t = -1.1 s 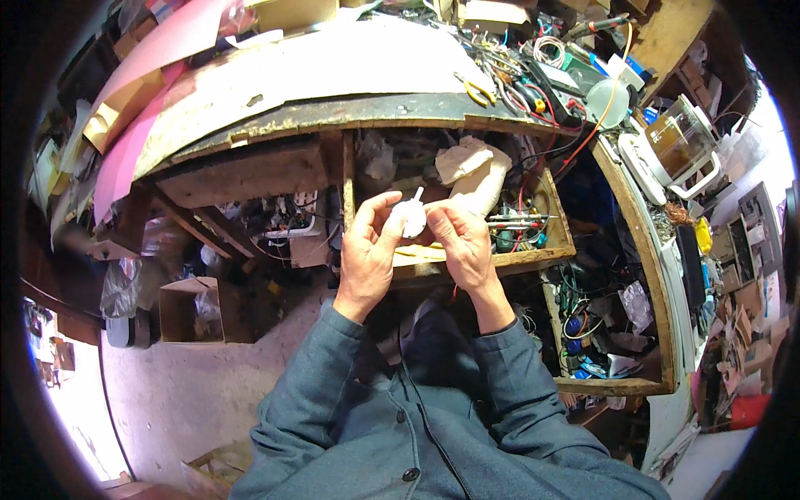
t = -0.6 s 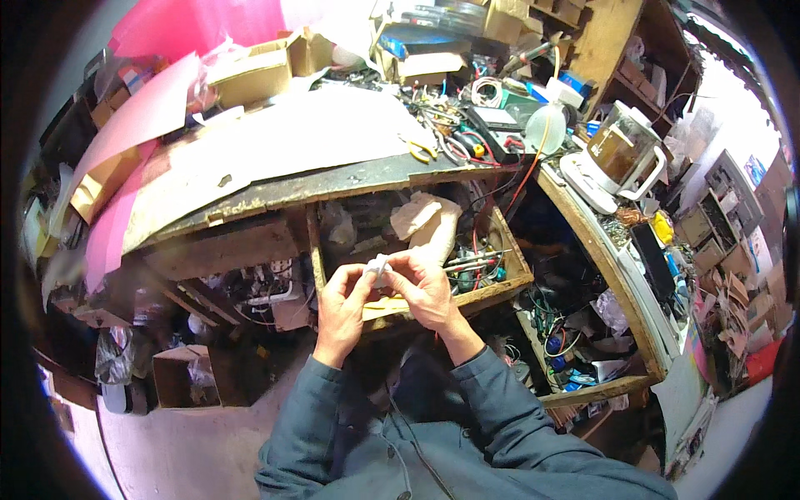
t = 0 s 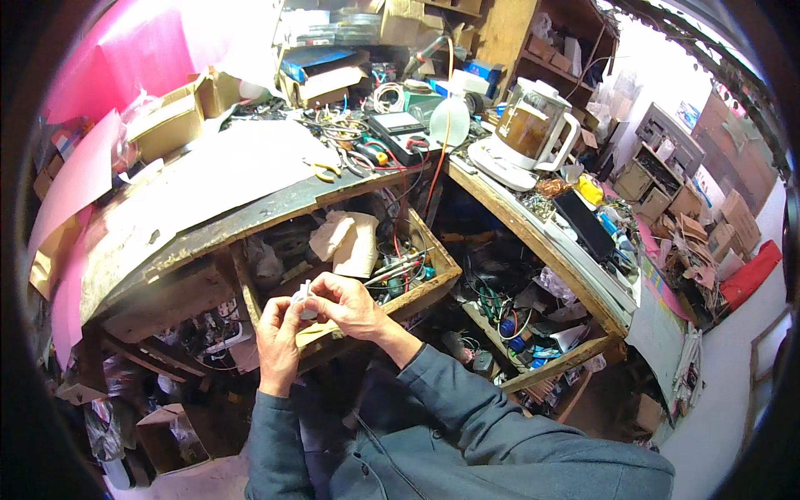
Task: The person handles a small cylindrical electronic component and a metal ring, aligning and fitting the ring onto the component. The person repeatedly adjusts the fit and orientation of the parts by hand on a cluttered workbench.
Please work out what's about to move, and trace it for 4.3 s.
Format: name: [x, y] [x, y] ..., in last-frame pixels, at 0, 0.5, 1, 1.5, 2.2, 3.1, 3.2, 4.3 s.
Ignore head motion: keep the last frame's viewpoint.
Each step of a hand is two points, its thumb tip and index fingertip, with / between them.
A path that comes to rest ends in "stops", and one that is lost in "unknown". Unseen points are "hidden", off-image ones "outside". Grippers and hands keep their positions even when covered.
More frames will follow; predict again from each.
small white-silver cylindrical component: [305, 302] [302, 297] [310, 299] [313, 289] [301, 295] [305, 285] [308, 278] [296, 167]
left hand: [297, 303]/[302, 305] [297, 303]/[299, 303] [307, 307]/[302, 302] [304, 304]/[303, 294] [304, 304]/[294, 287] [297, 298]/[287, 284] [299, 297]/[287, 282] [305, 303]/[305, 291]
right hand: [306, 299]/[308, 300] [307, 289]/[305, 294] [315, 295]/[314, 290] [323, 289]/[321, 280] [320, 306]/[316, 285] [321, 287]/[320, 278] [323, 279]/[323, 271] [330, 162]/[334, 157]

